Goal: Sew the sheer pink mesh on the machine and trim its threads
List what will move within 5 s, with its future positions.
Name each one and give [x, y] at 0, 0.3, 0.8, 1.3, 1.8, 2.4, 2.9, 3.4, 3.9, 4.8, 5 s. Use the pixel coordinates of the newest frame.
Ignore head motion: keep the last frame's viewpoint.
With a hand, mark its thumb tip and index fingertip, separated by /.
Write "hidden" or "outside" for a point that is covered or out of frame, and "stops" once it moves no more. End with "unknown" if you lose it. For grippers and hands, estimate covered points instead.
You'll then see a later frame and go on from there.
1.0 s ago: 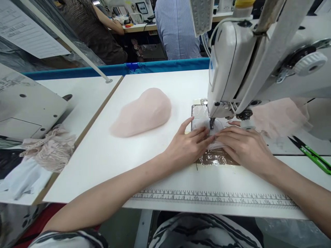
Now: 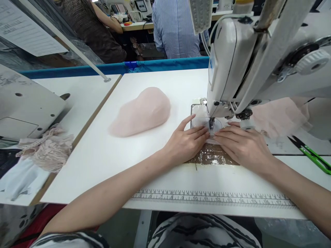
sheer pink mesh piece: [210, 130] [210, 129] [210, 127] [210, 125] [210, 133] [211, 143] stops
left hand: [206, 139]/[211, 135] [207, 137]/[211, 133] [207, 135]/[211, 131] [209, 138]/[209, 126] [205, 138]/[202, 139] [210, 142]/[213, 135] [214, 150]/[213, 133] [214, 150]/[214, 134] [216, 163]/[215, 140] [207, 154]/[214, 145] [208, 152]/[214, 144]
right hand: [222, 139]/[215, 139] [223, 136]/[216, 138] [222, 133]/[216, 135] [224, 133]/[214, 132] [226, 143]/[214, 141] [227, 141]/[216, 139] [226, 138]/[218, 128] [226, 138]/[219, 126] [227, 140]/[217, 135] [224, 153]/[216, 150] [226, 148]/[215, 148]

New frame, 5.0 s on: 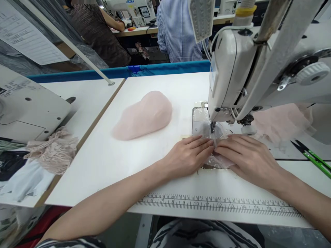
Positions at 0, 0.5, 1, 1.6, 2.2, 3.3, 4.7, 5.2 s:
sheer pink mesh piece: [215, 147] [215, 147] [215, 146] [215, 145] [213, 140] [210, 127] [215, 154] [218, 153]
left hand: [209, 156]/[216, 148] [206, 156]/[214, 147] [207, 159]/[214, 147] [208, 152]/[215, 143] [206, 150]/[212, 142] [211, 147]/[212, 133] [202, 144]/[201, 144] [200, 142]/[200, 141]
right hand: [227, 152]/[216, 152] [227, 155]/[217, 157] [226, 154]/[217, 157] [227, 150]/[219, 152] [227, 152]/[215, 149] [219, 142]/[216, 136] [229, 146]/[225, 137] [232, 143]/[228, 144]

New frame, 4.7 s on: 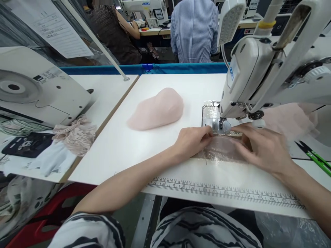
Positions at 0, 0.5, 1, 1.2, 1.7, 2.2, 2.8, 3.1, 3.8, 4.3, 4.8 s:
sheer pink mesh piece: [222, 147] [226, 146] [232, 156] [231, 156] [227, 172] [232, 177] [226, 173] [225, 171] stops
left hand: [211, 137]/[210, 137] [209, 135]/[209, 135] [231, 153]/[225, 143] [223, 146]/[218, 147] [224, 146]/[219, 155] [221, 156]/[221, 153] [222, 151]/[225, 154] [221, 146]/[223, 145] [222, 148]/[219, 148] [223, 151]/[231, 146] [223, 152]/[223, 151]
right hand: [237, 140]/[233, 131] [239, 137]/[235, 139] [228, 142]/[226, 149] [229, 142]/[226, 146] [232, 146]/[230, 150] [225, 153]/[228, 157] [228, 149]/[228, 152] [229, 149]/[226, 147] [230, 150]/[225, 150] [234, 154]/[233, 158] [234, 155]/[233, 161]

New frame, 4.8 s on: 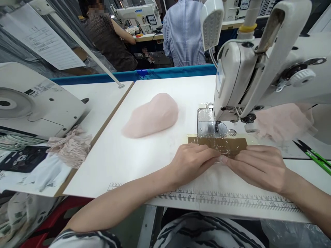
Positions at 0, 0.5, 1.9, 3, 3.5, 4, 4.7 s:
sheer pink mesh piece: [220, 176] [224, 175] [227, 149] [229, 148] [224, 148] [230, 143] [231, 137]
left hand: [218, 157]/[218, 156] [217, 157]/[218, 156] [218, 149]/[219, 139] [219, 149]/[219, 137] [215, 152]/[222, 143] [223, 137]/[224, 144] [220, 133]/[223, 140]
right hand: [230, 161]/[229, 167] [225, 151]/[223, 155] [227, 138]/[220, 126] [229, 134]/[224, 125] [232, 156]/[231, 159] [228, 149]/[223, 139] [234, 136]/[228, 134]

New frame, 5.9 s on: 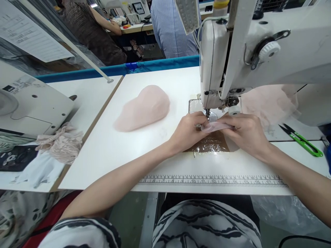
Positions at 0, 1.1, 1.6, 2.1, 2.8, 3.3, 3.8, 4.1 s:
sheer pink mesh piece: [217, 127] [209, 133] [209, 127] [208, 124] [208, 124] [207, 122] stops
left hand: [215, 126]/[207, 133] [204, 146]/[211, 138] [204, 135]/[211, 129] [204, 134]/[210, 128] [203, 134]/[209, 128] [202, 130]/[208, 125] stops
right hand: [219, 124]/[212, 124] [220, 138]/[213, 144] [217, 130]/[213, 132] [212, 132]/[210, 127] [213, 133]/[209, 126] [213, 130]/[209, 123] [214, 128]/[210, 119] [213, 128]/[210, 119]

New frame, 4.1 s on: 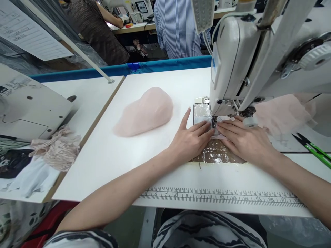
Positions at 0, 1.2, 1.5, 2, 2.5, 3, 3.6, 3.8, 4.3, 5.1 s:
sheer pink mesh piece: [215, 128] [207, 136] [212, 136] [214, 136] [215, 135] [216, 136] [216, 138] [215, 139] [217, 129] [214, 135]
left hand: [211, 138]/[216, 131] [206, 130]/[204, 116] [216, 143]/[216, 132] [218, 147]/[216, 131] [218, 147]/[217, 132] [218, 163]/[217, 142] [220, 157]/[218, 134] [217, 154]/[219, 130] [215, 130]/[215, 130] [210, 149]/[217, 142]
right hand: [221, 136]/[218, 126] [235, 141]/[218, 141] [235, 139]/[220, 141] [236, 136]/[220, 126] [235, 136]/[221, 125] [230, 139]/[219, 134] [229, 141]/[221, 142] [226, 140]/[221, 143] [226, 127]/[224, 130] [226, 145]/[220, 148]

